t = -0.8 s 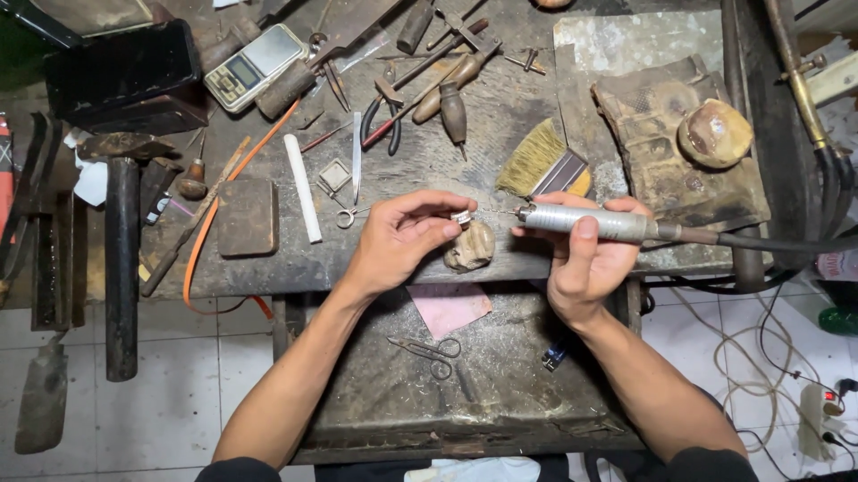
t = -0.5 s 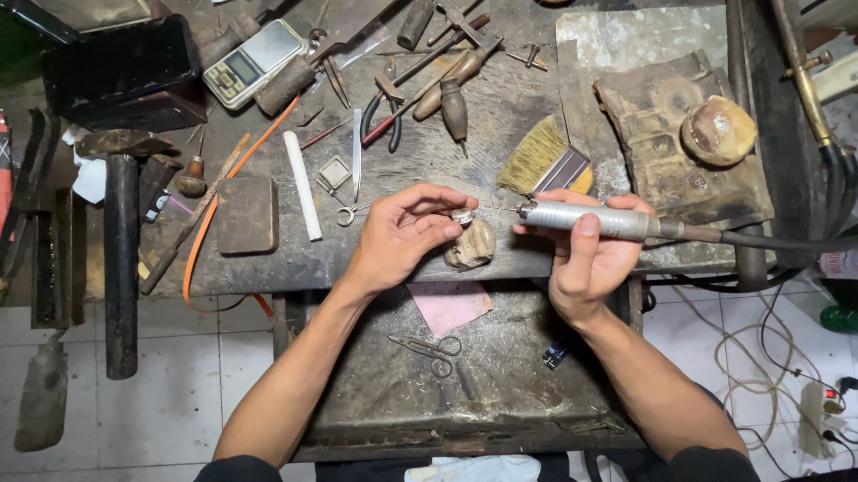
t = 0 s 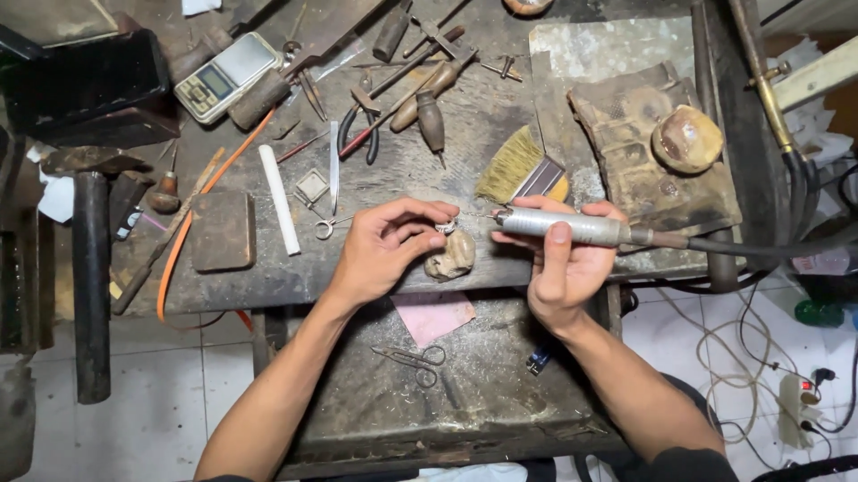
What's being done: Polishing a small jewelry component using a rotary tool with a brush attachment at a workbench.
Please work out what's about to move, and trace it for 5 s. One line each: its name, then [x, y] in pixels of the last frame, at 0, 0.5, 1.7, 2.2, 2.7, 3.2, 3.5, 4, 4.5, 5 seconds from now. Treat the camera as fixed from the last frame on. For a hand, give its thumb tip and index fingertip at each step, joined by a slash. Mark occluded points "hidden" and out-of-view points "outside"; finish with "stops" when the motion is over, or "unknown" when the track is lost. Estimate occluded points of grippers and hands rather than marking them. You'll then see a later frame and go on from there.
silver rotary tool handpiece: [566, 228] [560, 228] [551, 238] [550, 238] [548, 236] [548, 237] [546, 235] stops
left hand: [448, 239]/[446, 214] [451, 242]/[453, 219] [444, 236]/[446, 230] stops
right hand: [565, 223]/[587, 209] [543, 221]/[573, 213] [522, 229]/[550, 222] [528, 230]/[553, 223] [522, 228]/[547, 222] [520, 228]/[546, 225] [508, 226]/[532, 220] [503, 227]/[524, 217] [499, 226]/[520, 216] [507, 229]/[524, 217]

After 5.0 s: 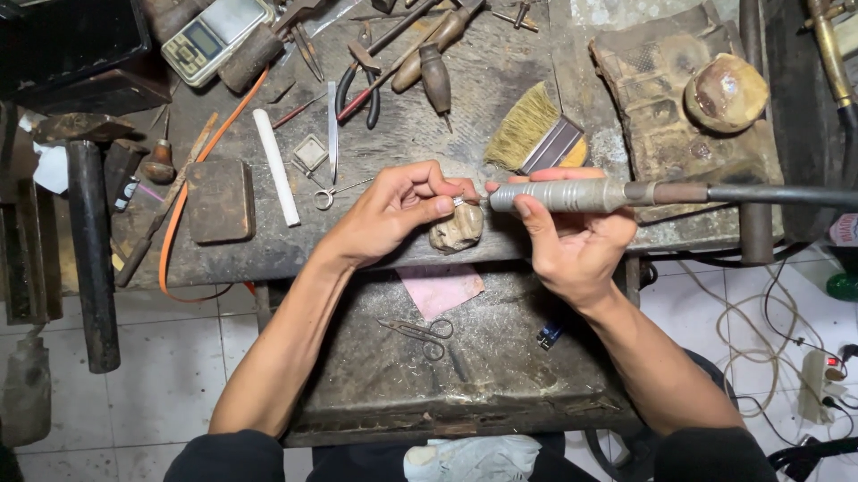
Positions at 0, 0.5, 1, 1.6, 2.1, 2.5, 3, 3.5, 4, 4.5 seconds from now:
silver rotary tool handpiece: [560, 197] [554, 208] [558, 199] [579, 203] [568, 209] [561, 206] [550, 198] stops
right hand: [520, 194]/[540, 181] [505, 201]/[529, 188] [511, 197]/[534, 186] [544, 194]/[562, 183] [525, 200]/[546, 188] [516, 199]/[537, 187] [500, 200]/[523, 183] stops

